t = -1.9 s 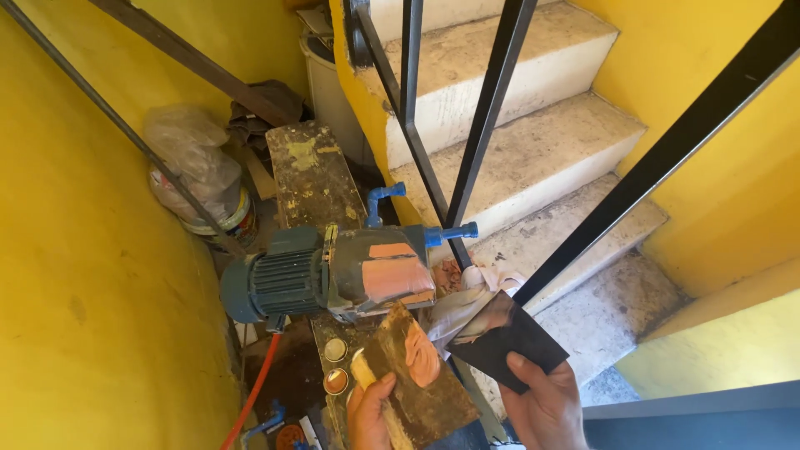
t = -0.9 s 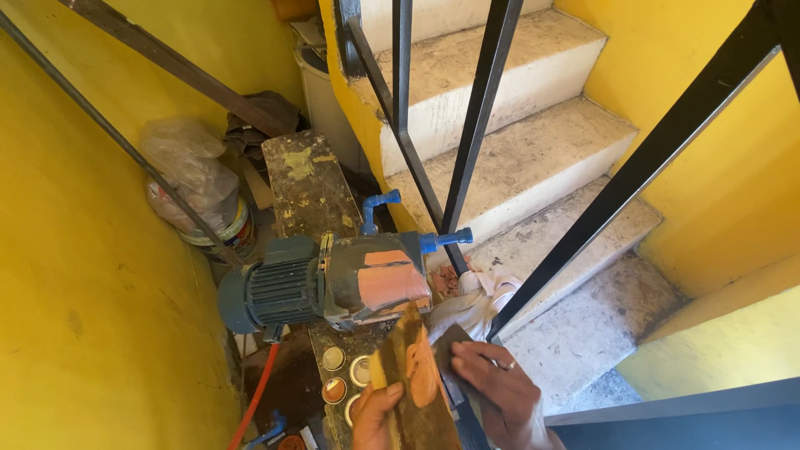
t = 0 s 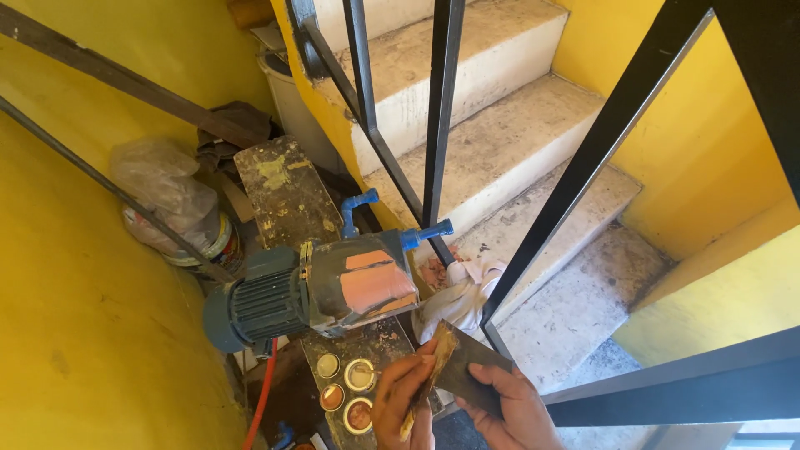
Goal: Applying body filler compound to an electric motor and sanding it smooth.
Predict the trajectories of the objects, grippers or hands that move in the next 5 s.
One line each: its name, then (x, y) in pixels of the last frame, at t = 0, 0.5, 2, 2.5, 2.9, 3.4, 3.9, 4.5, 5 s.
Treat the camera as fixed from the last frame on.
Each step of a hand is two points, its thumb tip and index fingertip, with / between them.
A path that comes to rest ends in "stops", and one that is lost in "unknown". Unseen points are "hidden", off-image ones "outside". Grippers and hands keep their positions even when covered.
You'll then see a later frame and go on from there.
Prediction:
wide scraper with wooden handle: (428, 375) (418, 367) (384, 392) (382, 396) (380, 402) (394, 402) (366, 390) (337, 368) (339, 380)
dark flat metal filler spreader: (472, 369) (474, 377) (486, 355) (449, 374) (432, 375) (426, 365) (409, 373) (373, 348) (359, 357)
left hand: (418, 391)/(427, 357) (417, 385)/(418, 365) (357, 394)/(355, 360) (362, 392)/(356, 363) (365, 401)/(359, 365) (369, 396)/(370, 376) (350, 381)/(347, 352) (321, 359)/(332, 339) (324, 362)/(333, 344)
right hand: (479, 364)/(476, 351) (484, 372)/(476, 355) (491, 373)/(485, 352) (454, 403)/(427, 380) (445, 409)/(408, 385) (444, 419)/(407, 400) (420, 412)/(389, 389) (373, 385)/(349, 350) (354, 393)/(332, 355)

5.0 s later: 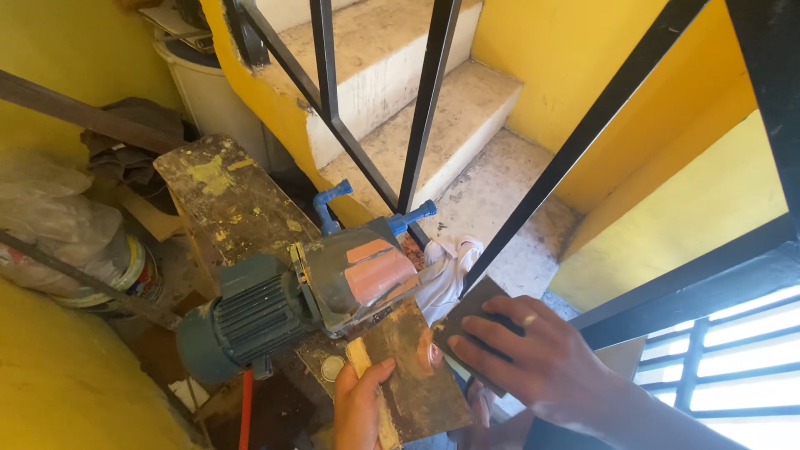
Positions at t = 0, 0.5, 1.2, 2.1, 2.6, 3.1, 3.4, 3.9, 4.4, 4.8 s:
wide scraper with wooden handle: (406, 374) (398, 383) (387, 376) (404, 376) (452, 360) (434, 371) (410, 363) (421, 355) (469, 351) (414, 373)
dark flat metal filler spreader: (481, 331) (462, 326) (424, 332) (447, 310) (478, 330) (476, 327) (483, 332) (479, 336) (494, 339) (579, 300)
left hand: (388, 359)/(386, 340) (378, 371)/(381, 350) (363, 372)/(357, 349) (376, 373)/(368, 349) (431, 364)/(438, 339) (415, 375)/(411, 353) (390, 361)/(395, 344) (419, 367)/(409, 346) (475, 386)/(469, 357) (435, 379)/(432, 365)
right hand: (484, 368)/(455, 337) (462, 375)/(444, 339) (449, 380)/(404, 357) (464, 343)/(432, 329) (487, 342)/(481, 326) (480, 351)/(469, 330) (494, 335)/(474, 322) (491, 327)/(474, 318) (500, 337)/(474, 330) (580, 293)/(550, 262)

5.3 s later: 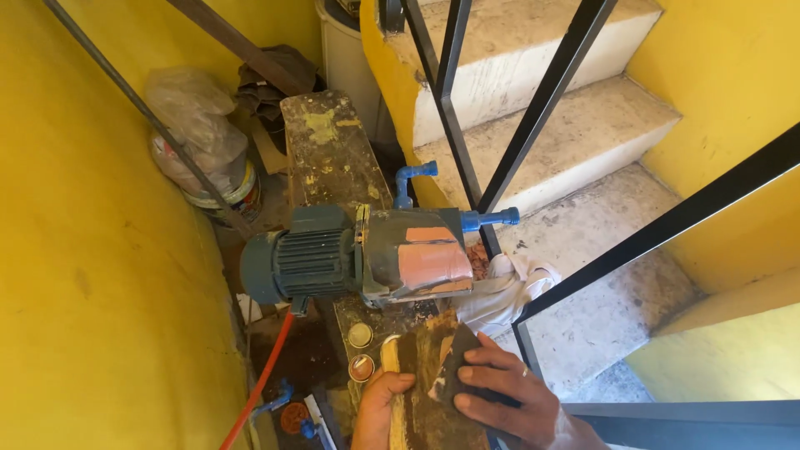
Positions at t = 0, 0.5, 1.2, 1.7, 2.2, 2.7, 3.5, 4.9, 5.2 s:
wide scraper with wooden handle: (428, 390) (377, 367) (384, 363) (393, 369) (373, 390) (370, 396) (367, 401) (399, 394) (419, 374)
dark flat metal filler spreader: (469, 371) (490, 355) (448, 347) (465, 289) (472, 227) (469, 218) (465, 210) (473, 262) (473, 346)
left hand: (403, 377)/(428, 351) (348, 367)/(361, 335) (375, 369)/(385, 341) (382, 382)/(391, 353) (362, 397)/(367, 373) (354, 404)/(354, 378) (352, 409)/(351, 386) (367, 396)/(373, 380) (393, 369)/(405, 346)
right hand: (471, 417)/(460, 400) (491, 388)/(475, 364) (469, 372)/(447, 348) (482, 317)/(469, 299) (479, 228)/(474, 217) (468, 218)/(465, 203) (466, 209)/(463, 198) (469, 259)/(467, 242) (473, 333)/(465, 324)

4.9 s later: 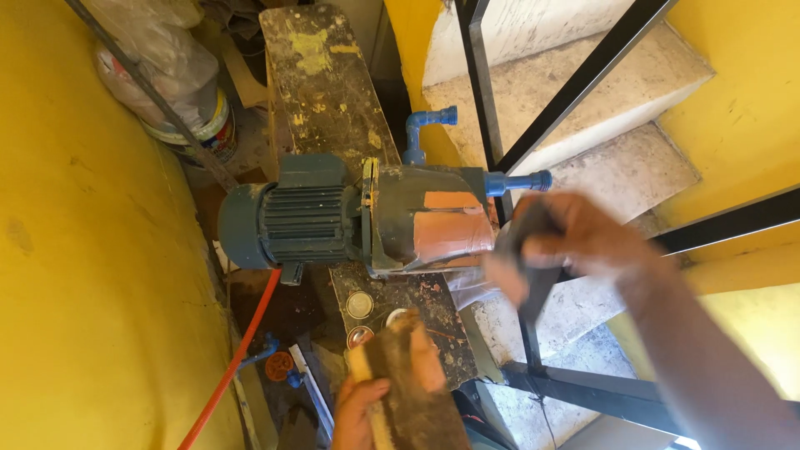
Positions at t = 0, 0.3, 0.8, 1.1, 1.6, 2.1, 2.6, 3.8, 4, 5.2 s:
wide scraper with wooden handle: (406, 385) (438, 374) (391, 376) (378, 391) (378, 394) (377, 394) (375, 396) (373, 396) (374, 396) (447, 362)
dark flat metal filler spreader: (525, 260) (509, 353) (536, 204) (531, 189) (524, 178) (525, 184) (523, 173) (509, 188) (507, 189) (510, 336)
left hand: (373, 387)/(378, 367) (410, 368)/(422, 340) (364, 368)/(374, 346) (353, 386)/(364, 356) (357, 394)/(368, 364) (357, 394)/(370, 366) (355, 394)/(365, 364) (352, 393)/(364, 363) (352, 394)/(366, 365) (425, 346)/(440, 325)
right hand: (524, 258)/(516, 233) (513, 339)/(497, 323) (540, 205)/(534, 186) (529, 194)/(522, 173) (521, 183)/(520, 163) (525, 190)/(521, 171) (522, 178)/(521, 160) (515, 194)/(513, 174) (513, 194)/(511, 177) (512, 320)/(493, 305)

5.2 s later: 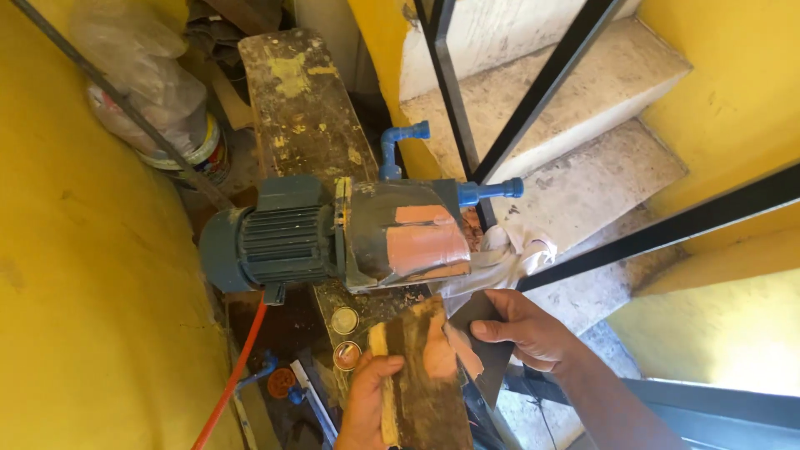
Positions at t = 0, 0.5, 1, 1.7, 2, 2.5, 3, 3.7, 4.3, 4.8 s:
wide scraper with wooden handle: (421, 375) (436, 350) (375, 361) (338, 398) (339, 398) (339, 399) (336, 400) (339, 401) (329, 400) (330, 401)
dark flat metal filler spreader: (480, 344) (472, 340) (482, 290) (473, 186) (476, 190) (495, 192) (480, 189) (482, 213) (476, 228) (482, 224)
left hand: (397, 361)/(414, 337) (412, 342)/(436, 325) (359, 369)/(367, 326) (321, 404)/(325, 379) (323, 402)/(326, 379) (326, 403)/(328, 381) (321, 405)/(323, 383) (324, 405)/(332, 380) (315, 414)/(321, 384) (318, 412)/(324, 383)
right hand: (479, 329)/(463, 312) (476, 374)/(497, 363) (508, 319)/(491, 304) (490, 218)/(452, 207) (490, 225)/(458, 212) (496, 223)/(478, 210) (486, 222)/(462, 211) (487, 225)/(479, 210) (476, 243)/(470, 220) (488, 242)/(481, 220)

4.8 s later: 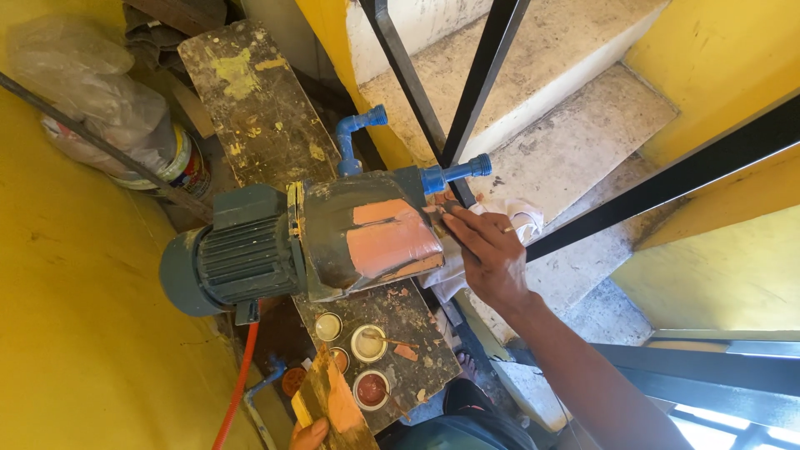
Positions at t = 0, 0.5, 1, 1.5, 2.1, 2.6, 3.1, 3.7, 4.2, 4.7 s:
wide scraper with wooden handle: (331, 404) (354, 397) (372, 374) (383, 380) (380, 390) (357, 398) stops
dark flat metal filler spreader: (451, 219) (470, 249) (462, 374) (451, 370) (417, 261) (406, 189) stops
left hand: (319, 417)/(325, 386) (334, 410)/(333, 380) (365, 379)/(360, 346) (379, 391)/(384, 362) (377, 397)/(377, 370) (351, 407)/(354, 381) (350, 411)/(349, 386) stops
right hand: (460, 236)/(448, 215) (491, 270)/(472, 249) (459, 391)/(445, 370) (439, 387)/(426, 364) (433, 264)/(427, 253) (407, 195)/(401, 174) (405, 195)/(399, 171) (405, 190)/(401, 165) (400, 189)/(400, 168) (406, 189)/(407, 165)

